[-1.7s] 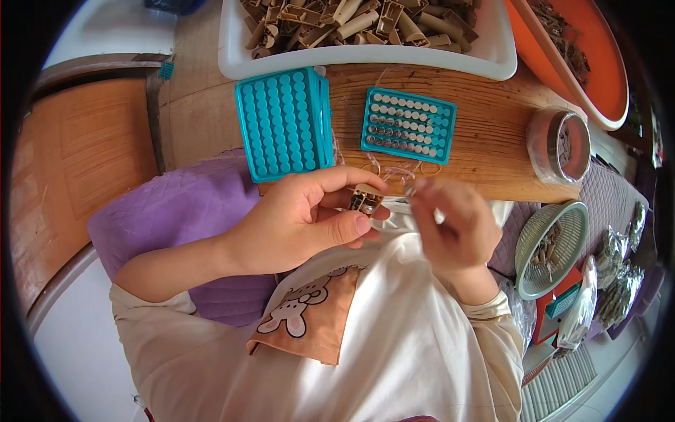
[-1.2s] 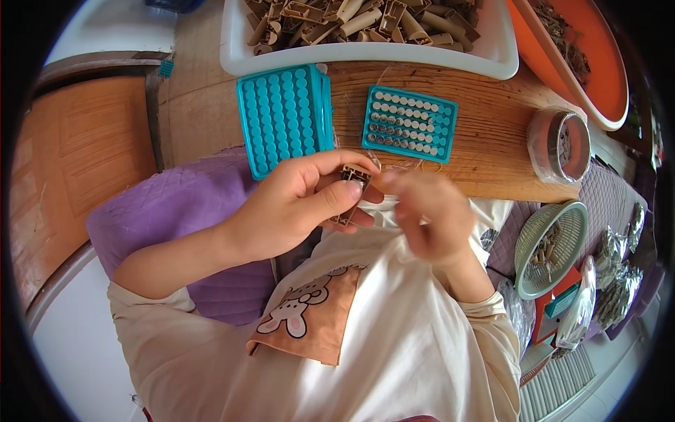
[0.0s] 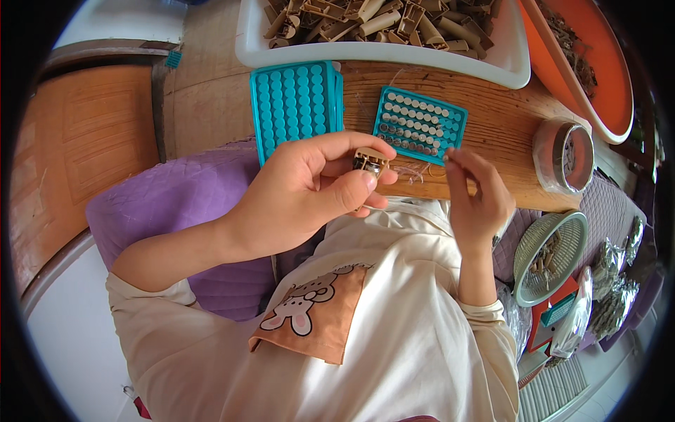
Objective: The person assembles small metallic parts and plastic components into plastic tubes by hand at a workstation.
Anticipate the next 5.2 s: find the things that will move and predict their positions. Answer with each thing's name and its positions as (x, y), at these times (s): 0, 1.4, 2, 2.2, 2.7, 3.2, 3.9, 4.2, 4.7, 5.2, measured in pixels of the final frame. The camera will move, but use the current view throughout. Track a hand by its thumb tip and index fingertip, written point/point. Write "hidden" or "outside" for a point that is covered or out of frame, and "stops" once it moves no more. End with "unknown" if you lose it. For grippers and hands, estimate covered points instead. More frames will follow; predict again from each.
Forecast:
tan plastic half-shell: (368, 166) (377, 211) (361, 172) (356, 161) (348, 135) (331, 111) (338, 132) (345, 142) (359, 190) (343, 164)
tan plastic half-shell cover: hidden hidden hidden hidden outside (418, 130) (364, 146) (347, 164) (355, 207) (342, 182)
LED wire string with switch module: hidden (365, 174) hidden hidden hidden (279, 65) (315, 65) (324, 71) (279, 99) (304, 102)
left hand: (373, 176)/(389, 156) (373, 222)/(386, 199) (365, 171)/(386, 159) (359, 168)/(380, 147) (353, 155)/(371, 113) (311, 126)/(335, 68) (352, 196)/(347, 89) (361, 208)/(346, 90) (376, 243)/(379, 160) (367, 238)/(369, 150)
right hand: (452, 164)/(458, 156) (388, 213)/(395, 182) (399, 7)/outside outside outside (414, 165)/(424, 115) (329, 173)/(352, 142) (317, 172)/(351, 151) (303, 196)/(306, 170) (314, 198)/(322, 172)

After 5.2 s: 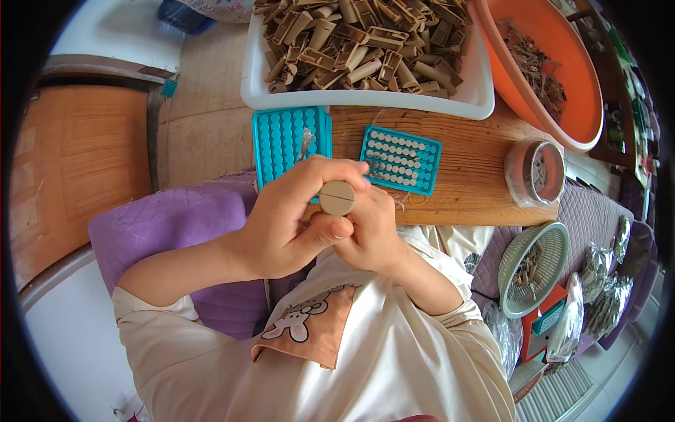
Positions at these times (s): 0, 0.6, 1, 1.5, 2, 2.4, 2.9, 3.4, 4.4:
tan plastic half-shell: (337, 192) (353, 260) (352, 177) (340, 154) (329, 165) (341, 187) (334, 171) (336, 177) (345, 170)
tan plastic half-shell cover: (336, 206) (356, 266) (356, 178) (343, 155) (332, 167) (343, 188) (336, 173) (338, 179) (349, 171)
LED wire string with switch module: (307, 142) (311, 178) (314, 200) (318, 226) (275, 228) (303, 245) (299, 237) (296, 239) (322, 231)
small clear plastic pull tab: hidden hidden hidden hidden hidden hidden (561, 170) (529, 127) (360, 160)
left hand: (358, 243)/(357, 180) (353, 274)/(318, 252) (358, 185)/(362, 161) (317, 129)/(355, 145) (315, 138)/(345, 160) (334, 160)/(355, 181) (322, 147)/(346, 165) (326, 156)/(352, 167) (339, 151)/(365, 156)
right hand: (313, 221)/(319, 200) (370, 274)/(384, 251) (355, 223)/(353, 223) (372, 148)/(351, 208) (570, 168)/(563, 160) (535, 160)/(537, 152) (562, 167)/(560, 165) (530, 133)/(532, 119) (368, 148)/(373, 140)

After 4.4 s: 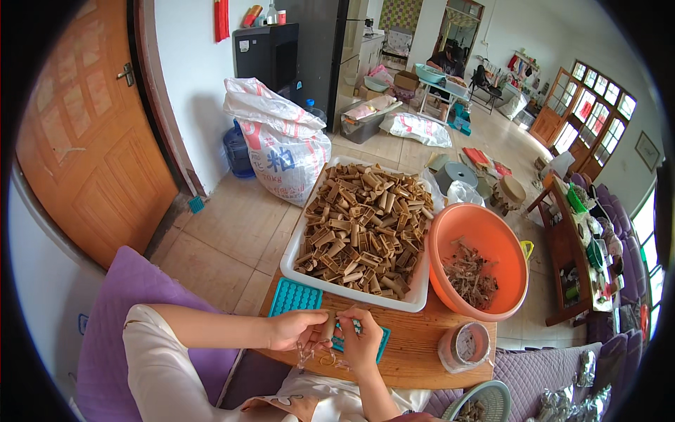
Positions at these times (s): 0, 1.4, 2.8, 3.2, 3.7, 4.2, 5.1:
tan plastic half-shell: hidden hidden hidden (363, 258) (300, 281) (306, 300) (322, 325)
left hand: (327, 314)/(340, 322) (327, 315)/(341, 319) (321, 328)/(323, 321) (314, 295)/(315, 300) (299, 272)/(309, 277) (305, 294)/(314, 304) (318, 329)/(336, 329)
right hand: (343, 316)/(347, 313) (339, 327)/(345, 325) (375, 279)/(383, 270) (372, 265)/(375, 265) (410, 287)/(406, 276) (497, 292)/(499, 290) (355, 327)/(365, 313)

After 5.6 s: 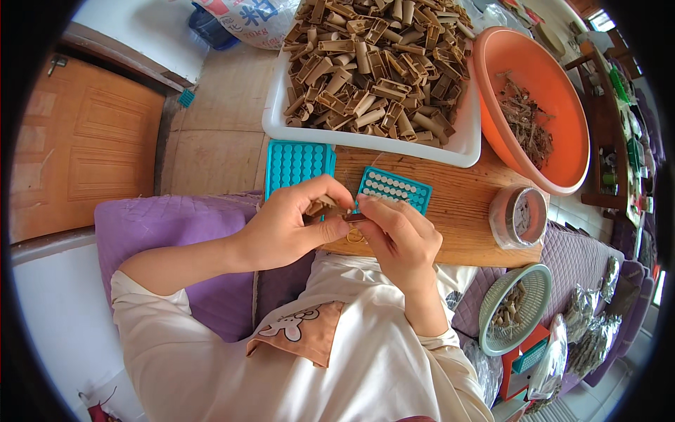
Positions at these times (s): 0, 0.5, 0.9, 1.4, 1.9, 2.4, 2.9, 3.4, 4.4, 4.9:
tan plastic half-shell: (320, 207) (324, 181) (342, 202) (332, 183) (321, 172) (320, 167) (331, 185) (338, 211) (338, 225) (342, 229)
LED wire string with switch module: (352, 216) (364, 202) (351, 213) (334, 192) (324, 178) (319, 163) (328, 187) (337, 205) (339, 219) (343, 224)
left hand: (351, 226)/(349, 209) (322, 183)/(344, 166) (342, 221)/(351, 184) (336, 206)/(347, 167) (312, 165)/(329, 150) (305, 150)/(326, 139) (331, 191)/(344, 167) (343, 204)/(353, 186) (343, 221)/(354, 208) (342, 231)/(357, 220)
right hand: (359, 221)/(369, 205) (367, 209)/(376, 205) (350, 222)/(366, 220) (346, 220)/(341, 200) (341, 199)/(354, 188) (331, 194)/(346, 172) (326, 196)/(344, 172) (399, 193)/(401, 183) (364, 233)/(373, 212) (411, 203)/(415, 198)

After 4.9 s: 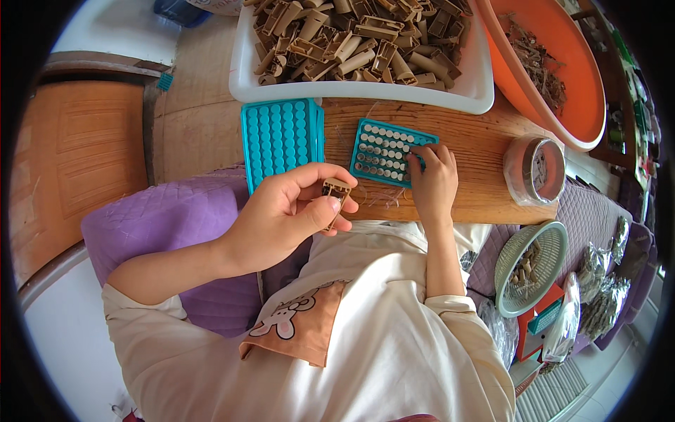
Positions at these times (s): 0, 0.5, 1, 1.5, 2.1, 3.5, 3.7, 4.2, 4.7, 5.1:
tan plastic half-shell: (333, 200) (345, 204) (331, 209) (340, 205) (329, 207) (329, 195) (327, 182) (313, 170) (321, 172) (321, 158)
LED wire string with switch module: (333, 193) (341, 206) (332, 201) (339, 199) hidden hidden hidden hidden hidden (319, 155)
silver button cell battery: (409, 156) (351, 209) (333, 207) (342, 203) hidden hidden hidden hidden (323, 166) (323, 145)
left hand: (333, 203)/(351, 186) (345, 218)/(359, 192) (332, 207)/(350, 200) (342, 209)/(355, 191) (335, 209)/(347, 189) (333, 202)/(341, 192) (338, 182)/(348, 177) (326, 156)/(339, 156) (327, 176)/(342, 153) (318, 144)/(336, 123)
right hand: (414, 157)/(418, 150) (355, 209)/(361, 200) (421, 159)/(421, 146) (406, 177)/(406, 170) (343, 204)/(346, 196) (338, 197)/(330, 173) (336, 174)/(330, 150) (370, 25)/(373, 21) (361, 26)/(365, 24) (457, 58)/(462, 64)

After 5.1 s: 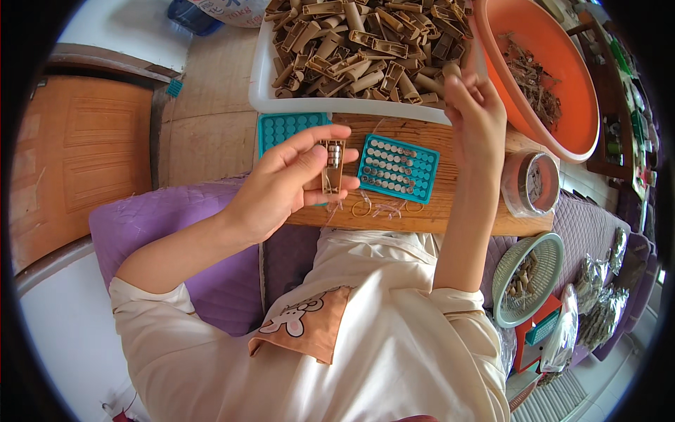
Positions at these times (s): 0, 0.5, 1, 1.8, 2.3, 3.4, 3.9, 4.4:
tan plastic half-shell: (332, 167) (327, 153) (328, 160) (329, 155) (319, 166) (348, 164) (347, 173) (350, 181)
tan plastic half-shell cover: (452, 76) (376, 160) (349, 159) (328, 165) (321, 169) (351, 166) (350, 174) (353, 182)
LED wire string with switch module: (330, 164) (288, 120) (282, 119) (295, 116) hidden (348, 210) (345, 210) hidden
small clear plastic pull tab: hidden hidden hidden hidden hidden (493, 167) (369, 159) (370, 168)
left hand: (331, 153)/(346, 136) (320, 154)/(334, 120) (333, 183)/(338, 140) (336, 177)/(336, 149) (316, 143)/(348, 159) (338, 137)/(367, 157) (339, 151)/(362, 151) (344, 163)/(367, 160)
right hand: (454, 79)/(459, 84) (385, 177)/(385, 159) (342, 185)/(348, 159) (292, 184)/(294, 171) (533, 179)/(532, 169) (502, 161)/(500, 155) (380, 158)/(381, 149) (383, 166)/(385, 161)

